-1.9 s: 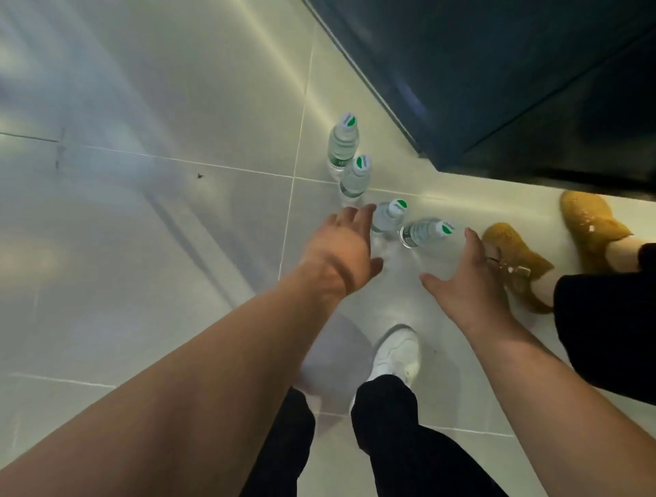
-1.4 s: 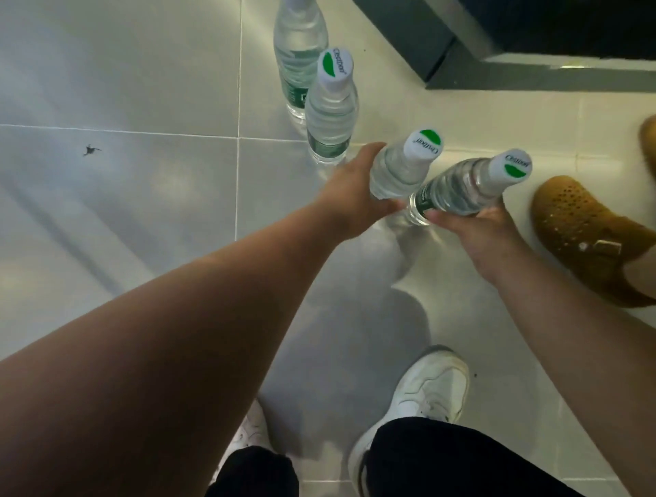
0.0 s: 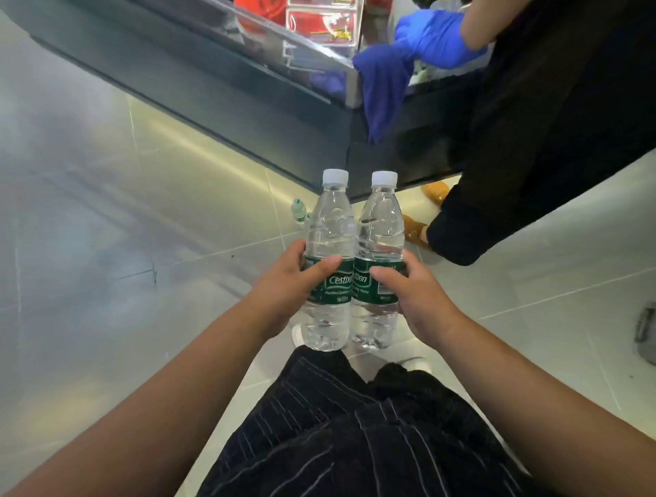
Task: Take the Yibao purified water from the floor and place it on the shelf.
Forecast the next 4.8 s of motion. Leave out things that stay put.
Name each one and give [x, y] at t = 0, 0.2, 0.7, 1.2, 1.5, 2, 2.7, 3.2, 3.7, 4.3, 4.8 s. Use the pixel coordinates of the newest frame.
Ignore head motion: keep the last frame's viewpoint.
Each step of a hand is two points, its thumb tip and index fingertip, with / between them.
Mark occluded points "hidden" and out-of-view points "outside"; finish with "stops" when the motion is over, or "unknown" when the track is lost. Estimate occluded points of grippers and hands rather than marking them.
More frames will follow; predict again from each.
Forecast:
clear water bottle with green label: [330, 264] [434, 293] outside outside outside outside outside outside outside outside outside
clear water bottle with green label: [378, 263] [470, 297] outside outside outside outside outside outside outside outside outside
left hand: [343, 257]/[335, 246] [449, 285]/[436, 268] outside outside outside outside outside outside outside outside outside
right hand: [371, 269]/[373, 253] [466, 298]/[464, 281] outside outside outside outside outside outside outside outside outside

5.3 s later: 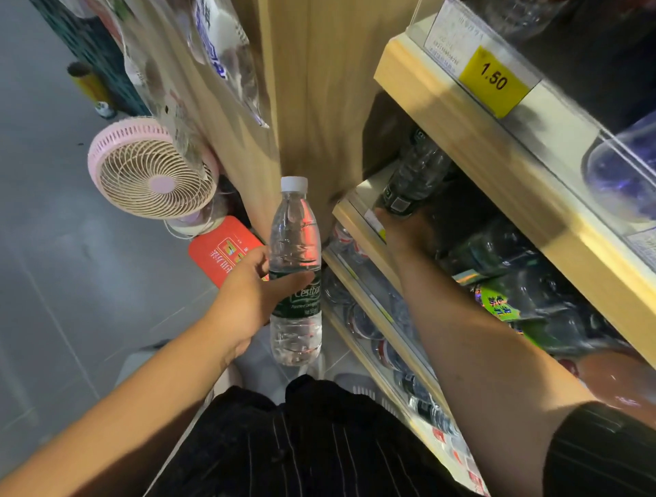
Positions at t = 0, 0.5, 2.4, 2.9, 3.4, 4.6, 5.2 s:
clear water bottle with green label: [295, 275] [327, 258] [381, 168] [379, 157] [403, 156] [401, 150] [405, 149]
clear water bottle with green label: [415, 176] [419, 172] hidden hidden [434, 170] stops
left hand: [309, 274]/[299, 251] [342, 260]/[330, 240] [391, 195]/[381, 157] [390, 186]/[367, 142] [408, 172]/[397, 133] [382, 176]/[370, 159] [380, 178]/[378, 169]
right hand: [380, 207]/[408, 205] [387, 197]/[419, 188] unknown

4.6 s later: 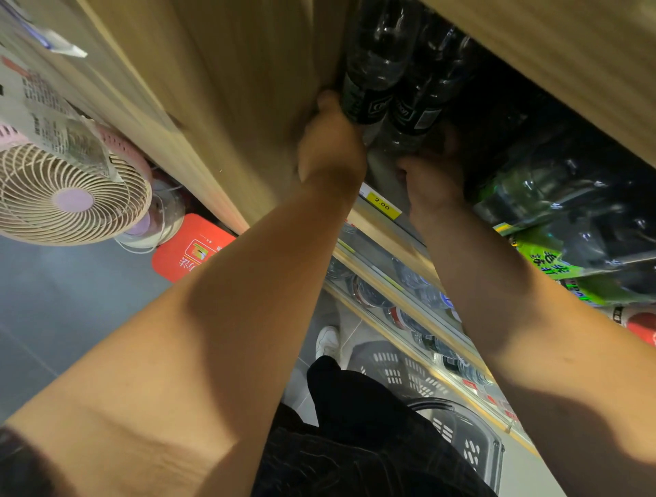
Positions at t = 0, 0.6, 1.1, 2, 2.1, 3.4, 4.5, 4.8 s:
clear water bottle with green label: [423, 92] [427, 90] [427, 98] [429, 139] [429, 139] hidden hidden hidden
left hand: [356, 119]/[334, 99] [354, 123]/[348, 112] [343, 165]/[331, 132] [332, 445]/[388, 389] outside/[443, 465] outside unknown
right hand: [391, 163]/[429, 123] [395, 162]/[433, 123] [394, 170]/[425, 126] outside/[479, 477] outside outside unknown

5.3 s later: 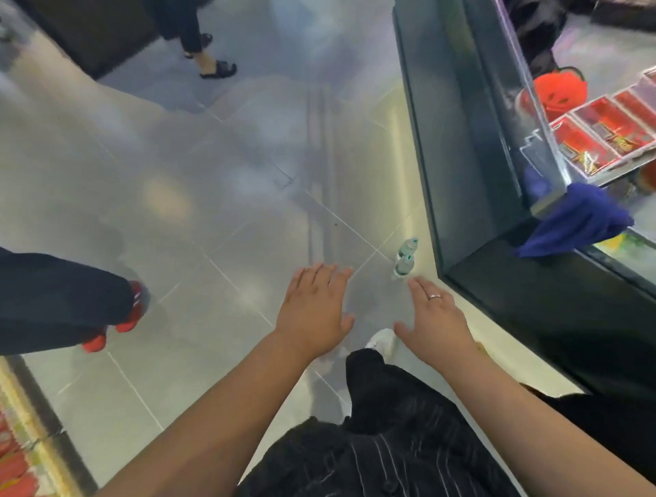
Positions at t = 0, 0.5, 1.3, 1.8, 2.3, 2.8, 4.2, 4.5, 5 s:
clear water bottle with green label: [404, 265] [404, 265] [404, 265] [401, 257] [396, 197] [467, 206] outside hidden hidden
clear water bottle with green label: [408, 249] [408, 249] [408, 246] [387, 238] [374, 178] [451, 159] outside hidden hidden
left hand: [357, 304]/[350, 257] [388, 216]/[393, 193] [401, 254]/[413, 238] [388, 244]/[391, 234] [382, 175]/[382, 174] [471, 160]/[477, 169] unknown
right hand: [394, 315]/[411, 270] [400, 245]/[415, 222] [391, 263]/[410, 263] [391, 254]/[402, 251] [397, 185]/[406, 187] [474, 184]/[494, 197] unknown

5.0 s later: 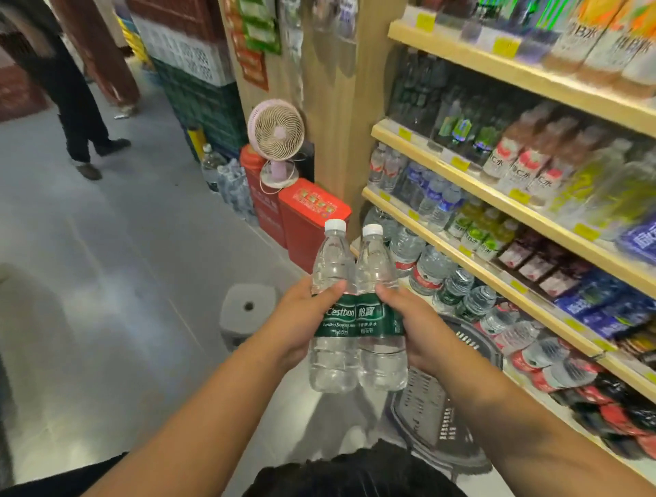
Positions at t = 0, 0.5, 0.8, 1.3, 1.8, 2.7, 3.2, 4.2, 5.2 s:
clear water bottle with green label: [379, 308] [374, 190] [381, 153] [405, 117] [415, 88] [419, 92] [417, 103] [418, 107] [420, 108]
clear water bottle with green label: [334, 307] [342, 184] [355, 141] [383, 101] [385, 90] [383, 83] [388, 80] [393, 75] [403, 82]
left hand: [344, 281]/[349, 279] [352, 163]/[355, 164] [370, 130]/[371, 129] [394, 99]/[396, 92] [395, 91]/[382, 82] [389, 89]/[379, 77] [396, 85]/[383, 77] [401, 83]/[387, 70] [407, 87]/[400, 76]
right hand: [369, 284]/[362, 287] [366, 172]/[364, 180] [370, 140]/[376, 146] [394, 110]/[407, 107] [400, 96]/[418, 82] [405, 95]/[427, 87] [405, 114]/[425, 108] [407, 120]/[425, 117] [407, 118]/[427, 116]

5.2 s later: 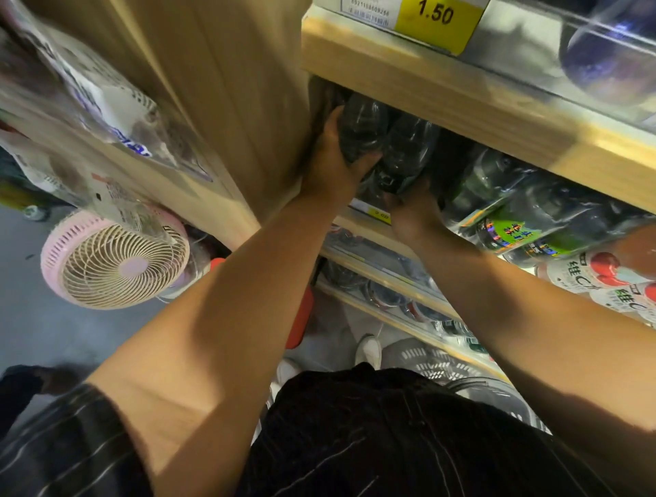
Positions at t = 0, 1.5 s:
clear water bottle with green label: [362, 133] [353, 145]
left hand: [378, 150]/[350, 112] [350, 197]/[339, 165]

